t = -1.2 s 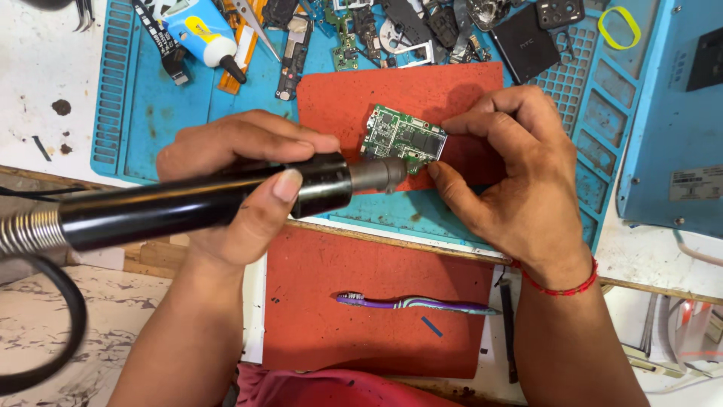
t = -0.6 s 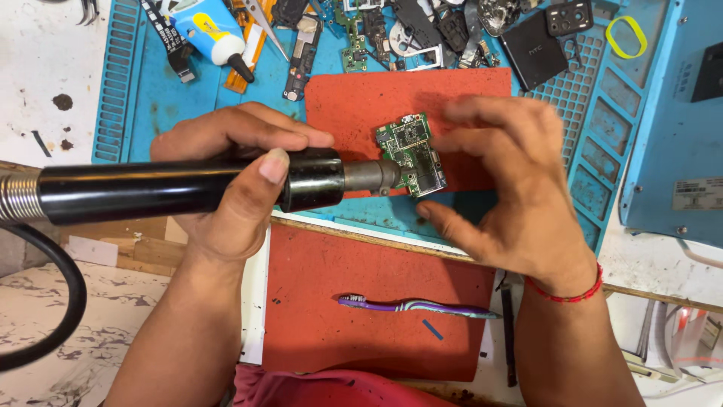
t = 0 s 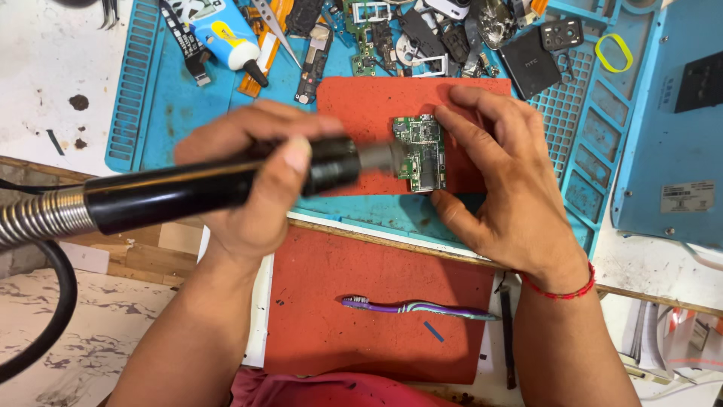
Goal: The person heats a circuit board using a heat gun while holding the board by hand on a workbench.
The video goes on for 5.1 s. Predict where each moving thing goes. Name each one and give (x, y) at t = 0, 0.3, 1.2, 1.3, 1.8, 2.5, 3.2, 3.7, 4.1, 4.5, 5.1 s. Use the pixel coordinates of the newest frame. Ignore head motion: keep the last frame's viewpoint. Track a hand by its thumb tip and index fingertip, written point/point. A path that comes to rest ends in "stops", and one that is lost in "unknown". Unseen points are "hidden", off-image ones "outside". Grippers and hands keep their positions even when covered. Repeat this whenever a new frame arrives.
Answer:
black hot air heat gun: (226, 184) (215, 185) (214, 183) (219, 183) (216, 183) (214, 184) (223, 192) (220, 186) (227, 197) (209, 186) (210, 191)
small green circuit board: (420, 153) (419, 142) (418, 159) (415, 160) (413, 152) (413, 150) (413, 151) (408, 158) (407, 158) (408, 154) (419, 141)
left hand: (301, 154)/(310, 145) (294, 158)/(303, 144) (283, 152)/(295, 147) (293, 150)/(302, 143) (298, 147)/(306, 129) (297, 155)/(305, 143) (301, 158)/(310, 145) (302, 152)/(305, 141) (304, 161)/(311, 145) (280, 145)/(291, 132) (281, 152)/(289, 135)
right hand: (439, 200)/(440, 107) (441, 178)/(445, 104) (440, 193)/(438, 146) (444, 192)/(442, 145) (442, 166)/(444, 126) (447, 162)/(447, 120) (448, 165)/(446, 124) (442, 171)/(441, 130) (442, 171)/(440, 130) (443, 168)/(442, 127) (451, 158)/(458, 124)

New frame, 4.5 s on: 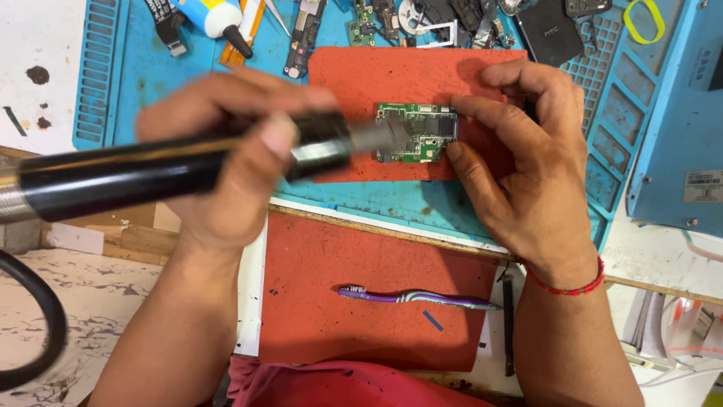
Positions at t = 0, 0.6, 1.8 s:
black hot air heat gun: (194, 165) (195, 171) outside
small green circuit board: (416, 132) (428, 118) (432, 46)
left hand: (275, 119)/(288, 105) (275, 127)/(285, 108) outside
right hand: (453, 149)/(455, 103) (463, 138)/(473, 100) (467, 81)/(487, 30)

